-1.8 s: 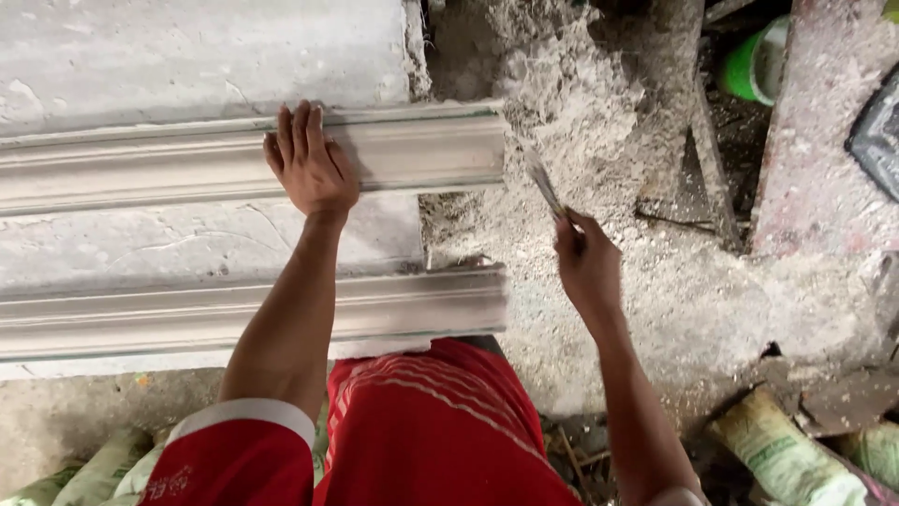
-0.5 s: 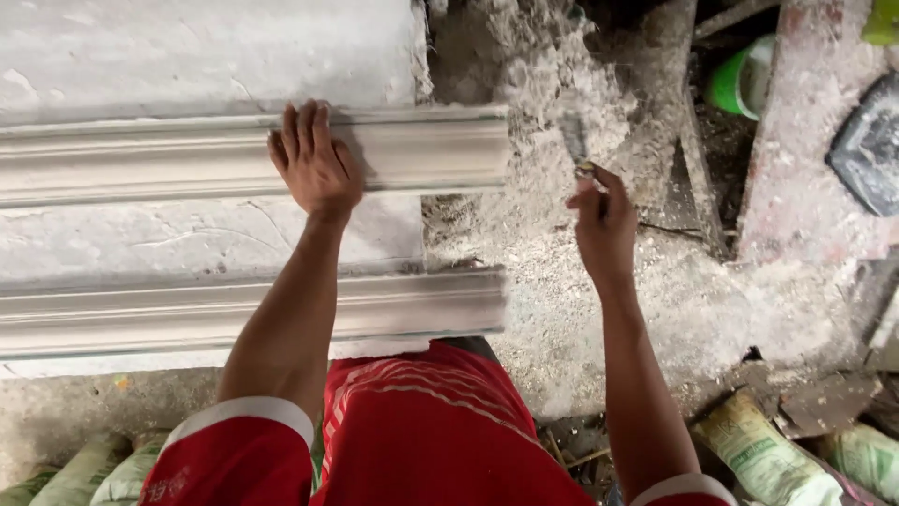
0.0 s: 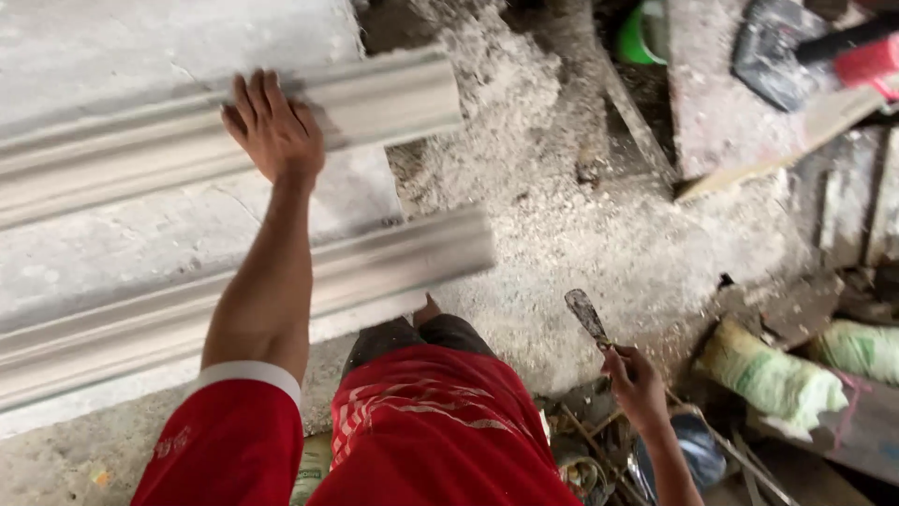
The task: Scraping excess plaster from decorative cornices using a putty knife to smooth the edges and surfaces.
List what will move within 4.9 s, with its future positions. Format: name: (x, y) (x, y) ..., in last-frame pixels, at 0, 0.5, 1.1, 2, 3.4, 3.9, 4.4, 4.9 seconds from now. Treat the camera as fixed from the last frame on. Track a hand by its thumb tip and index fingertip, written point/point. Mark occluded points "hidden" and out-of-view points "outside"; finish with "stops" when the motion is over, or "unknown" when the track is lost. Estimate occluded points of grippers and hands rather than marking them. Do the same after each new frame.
plaster-caked putty knife: (596, 330) (519, 290) (543, 286) (527, 267) (571, 253) (392, 294) outside outside
left hand: (295, 98)/(270, 72) (372, 236)/(355, 207) (365, 234)/(361, 211) (365, 236)/(360, 213) (368, 235)/(362, 211) (244, 503)/(235, 485) outside outside
right hand: (610, 356)/(604, 363) (530, 311)/(530, 306) (557, 308)/(555, 306) (537, 288)/(535, 285) (564, 263)/(565, 253) (404, 318)/(405, 312) outside outside

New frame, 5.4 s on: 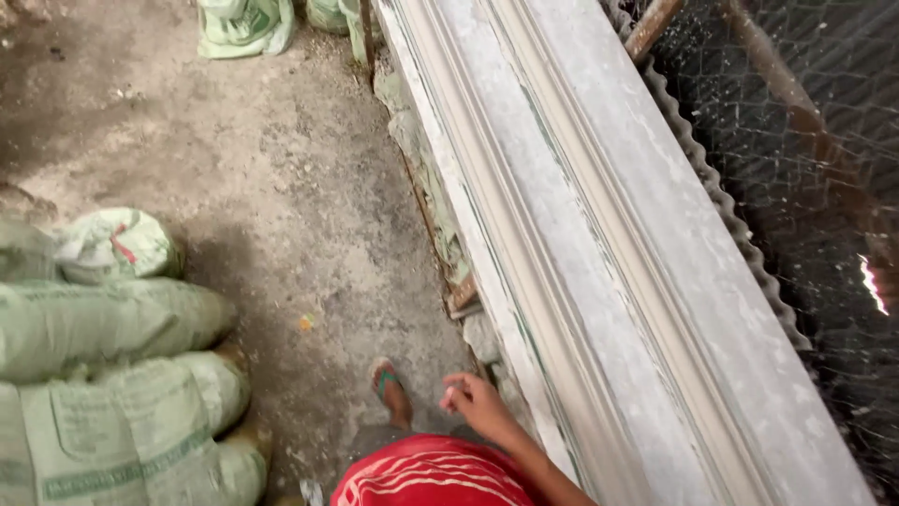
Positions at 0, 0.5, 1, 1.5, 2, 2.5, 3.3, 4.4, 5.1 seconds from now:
plaster-caked putty knife: (312, 493) (299, 195) (477, 73) (521, 45) outside outside outside outside outside
left hand: (316, 465)/(303, 474) (298, 214)/(301, 222) (462, 87)/(464, 79) (495, 51)/(512, 48) outside outside (494, 6)/outside outside outside
right hand: (451, 389)/(444, 383) (480, 242)/(478, 239) (555, 66)/(553, 58) (544, 45)/(542, 55) (562, 30)/(583, 27) (524, 58)/(538, 49) (525, 57)/(540, 41) (525, 54)/(540, 34) (494, 101)/(518, 108)

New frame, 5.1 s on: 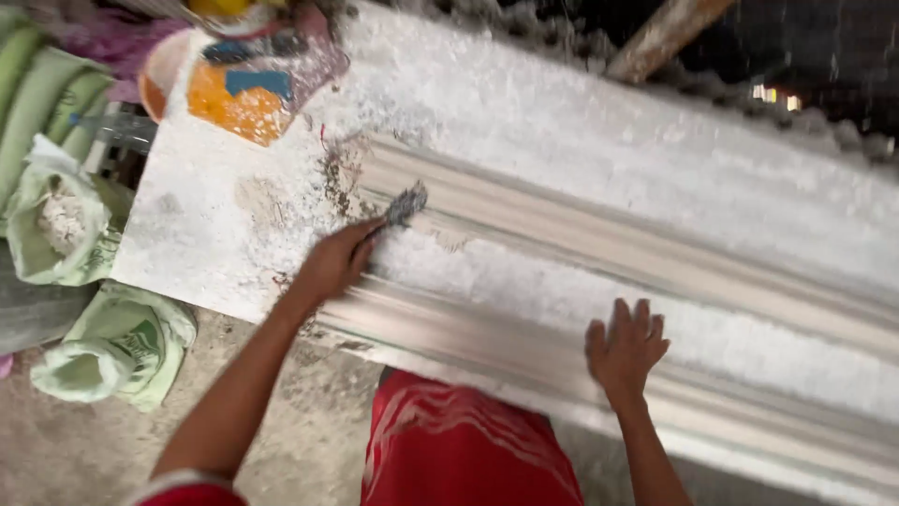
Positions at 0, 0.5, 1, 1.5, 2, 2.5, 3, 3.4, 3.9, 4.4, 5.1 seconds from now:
plaster-caked putty knife: (395, 215) (393, 198) (412, 204) (489, 224) (511, 230) (551, 244) (628, 270) (661, 282) (762, 316) (874, 350) outside
left hand: (375, 240)/(384, 220) (359, 223)/(373, 218) (379, 223)/(396, 219) (456, 242)/(468, 241) (479, 250)/(491, 245) (517, 262)/(531, 259) (600, 292)/(608, 285) (636, 297)/(641, 291) (734, 334)/(737, 325) (837, 365)/(839, 358) outside
right hand: (598, 327)/(621, 301) (601, 333)/(629, 325) (599, 335)/(626, 326) (604, 335)/(629, 324) (603, 336)/(628, 323) (602, 337)/(628, 325) (603, 339)/(627, 325) (599, 341)/(625, 327) (809, 413)/(848, 407) (819, 410)/(854, 400) outside

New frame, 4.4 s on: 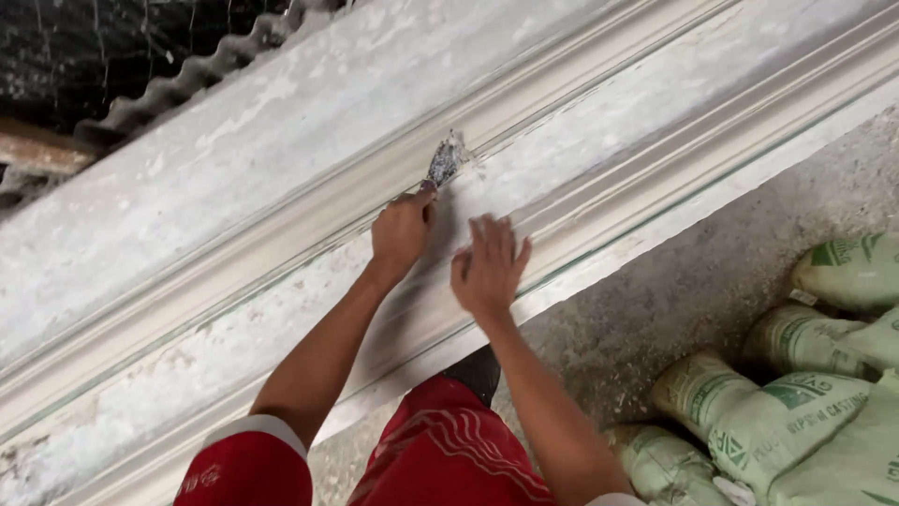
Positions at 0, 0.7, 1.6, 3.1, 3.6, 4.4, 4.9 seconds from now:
plaster-caked putty knife: (441, 169) (528, 121) (692, 26) outside outside outside outside
left hand: (427, 210)/(434, 198) (517, 162)/(519, 153) (687, 61)/(687, 52) outside outside outside outside
right hand: (462, 251)/(472, 220) (771, 178)/(819, 137) outside outside outside outside outside

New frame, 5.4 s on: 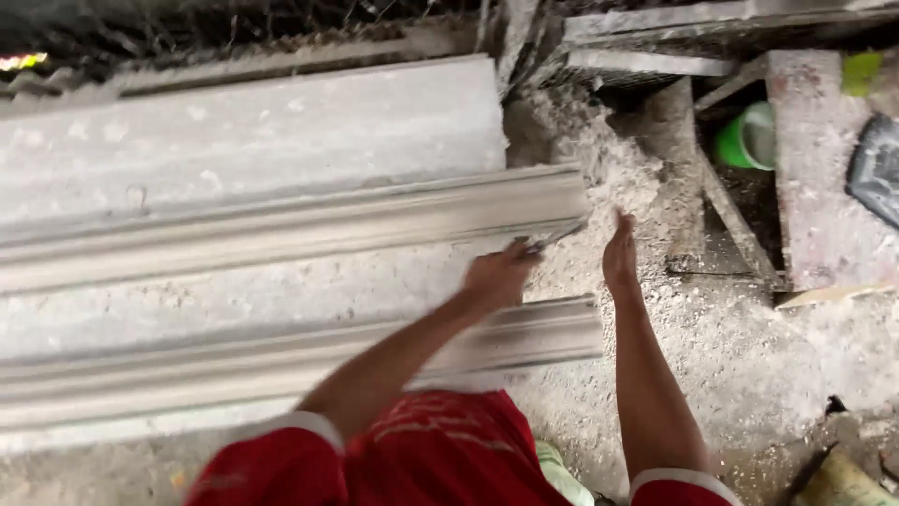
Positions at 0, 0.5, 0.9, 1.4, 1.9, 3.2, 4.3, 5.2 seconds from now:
plaster-caked putty knife: (549, 239) (267, 387) outside outside outside outside outside outside
left hand: (524, 272)/(535, 257) (276, 410)/(253, 390) outside outside outside outside outside outside
right hand: (632, 214)/(617, 209) (482, 266)/(493, 274) (190, 427)/(196, 406) outside outside outside outside outside

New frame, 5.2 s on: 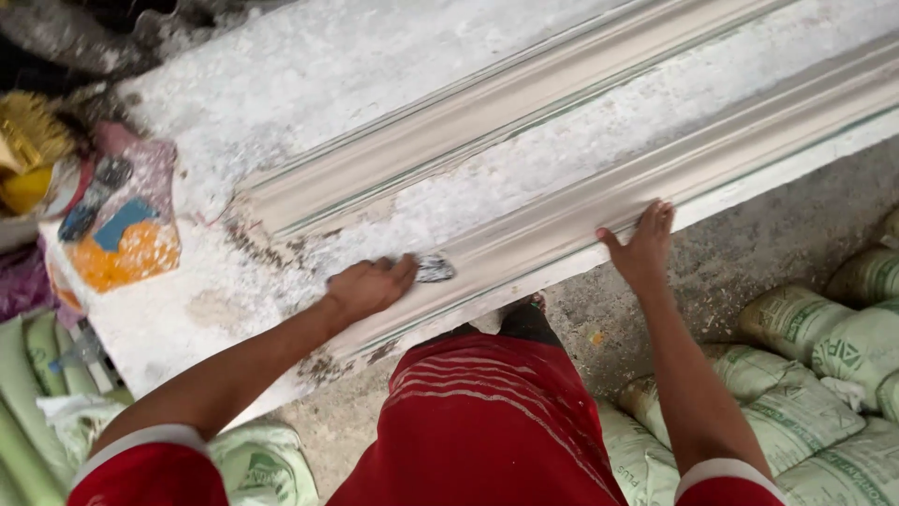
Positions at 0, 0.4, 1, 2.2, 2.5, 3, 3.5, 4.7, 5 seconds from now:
plaster-caked putty knife: (423, 268) (698, 141) (830, 101) outside outside outside outside outside outside
left hand: (392, 287)/(412, 269) (676, 149)/(678, 147) (806, 108)/(806, 107) outside outside outside outside outside outside
right hand: (595, 233)/(657, 205) (604, 232)/(662, 204) (878, 124)/outside outside outside outside outside outside outside

